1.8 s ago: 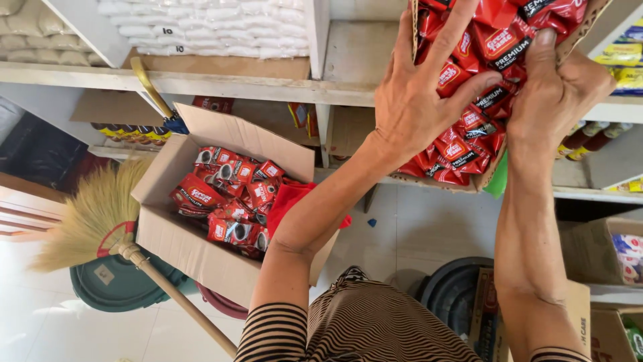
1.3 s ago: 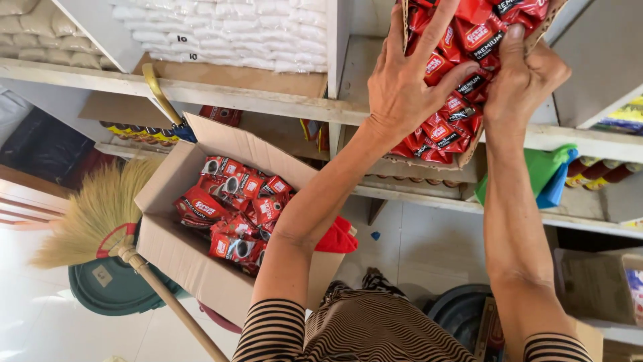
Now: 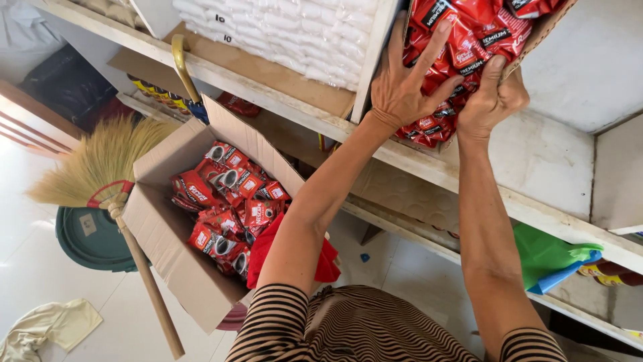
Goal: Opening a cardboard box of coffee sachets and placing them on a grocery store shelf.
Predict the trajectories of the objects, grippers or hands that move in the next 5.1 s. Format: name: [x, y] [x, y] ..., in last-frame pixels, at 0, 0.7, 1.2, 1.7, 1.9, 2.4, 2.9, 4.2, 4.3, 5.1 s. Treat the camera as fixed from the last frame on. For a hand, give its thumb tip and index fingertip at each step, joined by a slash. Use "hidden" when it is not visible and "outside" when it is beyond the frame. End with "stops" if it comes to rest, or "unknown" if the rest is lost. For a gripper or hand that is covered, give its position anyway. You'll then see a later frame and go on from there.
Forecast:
cardboard tray of red Premium coffee sachets: [457, 48] [452, 38] [449, 39] [438, 41] [442, 40] [446, 39] [449, 42] [442, 50] [440, 50] [446, 54]
left hand: [461, 78]/[445, 24] [454, 50]/[427, 12] [480, 36]/outside [475, 30]/outside [474, 30]/outside [474, 33]/outside [488, 53]/[490, 12] [483, 60]/[478, 19] [482, 56]/[477, 17] unknown
right hand: [501, 54]/[485, 74] [475, 66]/[506, 47] [476, 75]/[493, 51] [461, 79]/[491, 47] [473, 85]/[496, 49] [518, 81]/[525, 35] [515, 55]/[494, 34] [511, 28]/[504, 20] [521, 29]/[506, 20] [544, 42]/[511, 26]

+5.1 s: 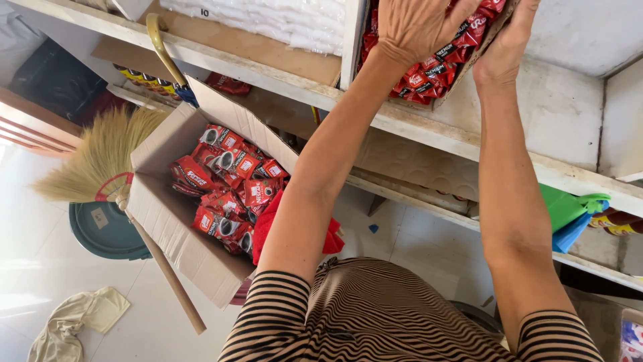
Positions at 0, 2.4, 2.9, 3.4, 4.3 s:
cardboard tray of red Premium coffee sachets: [432, 20] [440, 19] [443, 13] [450, 14] [443, 15]
right hand: outside [457, 84]/[467, 48] [449, 86]/[460, 54] [454, 81]/[458, 57] [457, 85]/[468, 47]

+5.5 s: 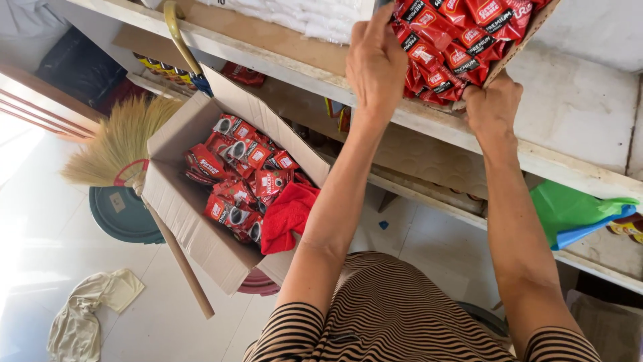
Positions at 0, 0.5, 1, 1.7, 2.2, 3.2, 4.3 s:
left hand: [386, 30]/[388, 5] [382, 50]/[372, 10] [367, 63]/[380, 7] [375, 79]/[383, 21] [379, 77]/[381, 13] [372, 67]/[374, 35] [372, 60]/[374, 29]
right hand: [475, 86]/[472, 71] [470, 83]/[466, 69] [474, 82]/[478, 45] [479, 83]/[487, 47] [469, 86]/[490, 45] [468, 81]/[479, 52] [472, 81]/[485, 48]

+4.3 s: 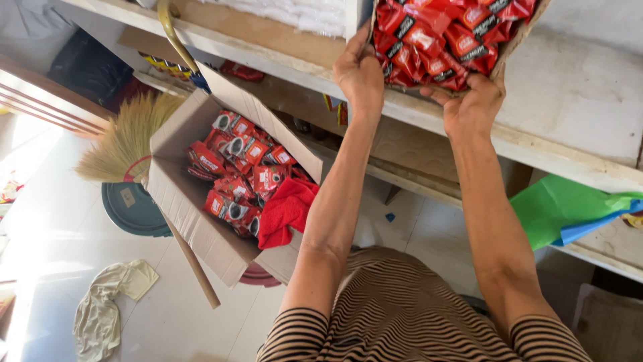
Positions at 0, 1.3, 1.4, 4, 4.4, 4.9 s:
cardboard tray of red Premium coffee sachets: [447, 15] [426, 3] [425, 5] outside outside outside
right hand: [472, 79]/[486, 43] outside outside [570, 18]/outside [533, 29]/outside [554, 41]/[545, 2]

